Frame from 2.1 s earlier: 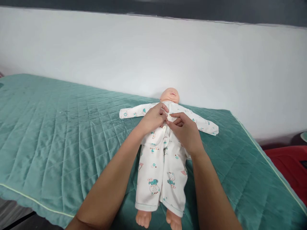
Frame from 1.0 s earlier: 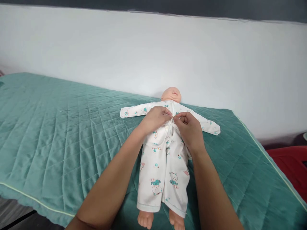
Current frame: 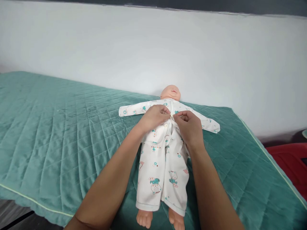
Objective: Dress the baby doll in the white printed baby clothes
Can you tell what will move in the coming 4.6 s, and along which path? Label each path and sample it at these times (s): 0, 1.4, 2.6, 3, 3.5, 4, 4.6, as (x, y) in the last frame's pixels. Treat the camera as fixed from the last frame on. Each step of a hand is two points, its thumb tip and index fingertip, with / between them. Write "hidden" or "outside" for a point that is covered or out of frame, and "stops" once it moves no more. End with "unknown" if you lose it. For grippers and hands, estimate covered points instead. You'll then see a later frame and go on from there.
left hand: (168, 117)/(170, 118) (171, 124)/(168, 126) (166, 127)/(164, 129) (175, 122)/(169, 124) (176, 120)/(171, 122) (173, 120)/(170, 124) (175, 126)/(170, 125)
right hand: (175, 115)/(177, 118) (173, 122)/(177, 134) (172, 123)/(176, 134) (176, 120)/(178, 130) (175, 119)/(175, 127) (173, 120)/(173, 133) (172, 119)/(172, 131)

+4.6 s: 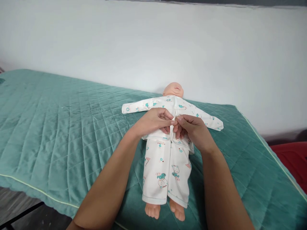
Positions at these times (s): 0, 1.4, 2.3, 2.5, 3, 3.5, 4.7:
left hand: (179, 123)/(173, 122) (171, 126)/(172, 120) (173, 115)/(173, 114) (170, 111)/(171, 112) (177, 117)/(180, 107) (176, 116)/(177, 106) (175, 103)/(176, 95)
right hand: (176, 116)/(176, 128) (173, 116)/(177, 120) (183, 112)/(180, 115) (184, 111)/(180, 116) (182, 113)/(179, 109) (181, 113)/(177, 108) (174, 105)/(174, 98)

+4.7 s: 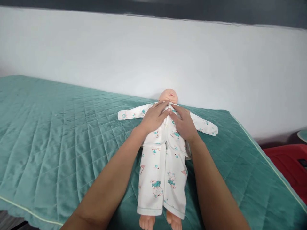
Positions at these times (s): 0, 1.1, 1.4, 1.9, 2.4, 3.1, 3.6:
left hand: (170, 109)/(172, 102) (120, 126)/(119, 117) (121, 121)/(117, 112) (116, 117)/(120, 107) (117, 124)/(117, 117) (141, 143)/(142, 143) (139, 149)/(139, 152)
right hand: (170, 112)/(169, 105) (207, 137)/(213, 128) (212, 148)/(217, 139) (207, 138)/(215, 132) (208, 137)/(220, 131) (181, 160)/(184, 140) (189, 159)/(187, 144)

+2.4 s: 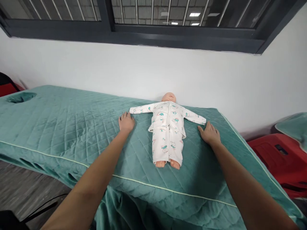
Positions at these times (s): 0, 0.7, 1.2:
left hand: (132, 118)/(131, 113) (151, 128)/(151, 129) (151, 132)/(150, 135)
right hand: (199, 126)/(208, 122) (179, 138)/(181, 124) (185, 137)/(183, 128)

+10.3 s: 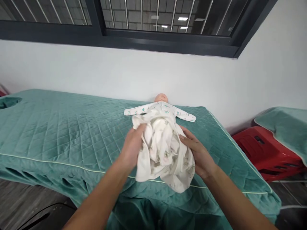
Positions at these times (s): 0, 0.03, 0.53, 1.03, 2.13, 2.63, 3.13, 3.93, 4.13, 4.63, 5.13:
cream printed baby garment: (164, 150) (164, 149) (223, 131) hidden (219, 151) stops
left hand: (149, 123)/(151, 126) (153, 125)/(155, 128) (179, 143)/(185, 136) (155, 108)/(157, 105) (161, 103)/(165, 102) (161, 103)/(165, 102) (161, 103)/(165, 102) (161, 103)/(165, 102) (161, 103)/(166, 102) (162, 108)/(164, 107) (162, 108)/(164, 107)
right hand: (176, 137)/(172, 126) (173, 139)/(171, 126) (227, 132)/(234, 115) unknown

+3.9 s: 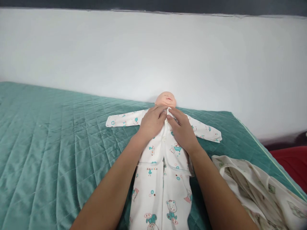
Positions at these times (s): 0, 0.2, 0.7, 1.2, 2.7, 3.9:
left hand: (164, 112)/(172, 109) (165, 112)/(173, 109) (165, 121)/(169, 119) (166, 123)/(169, 120) (167, 122)/(170, 120) (167, 123)/(172, 120)

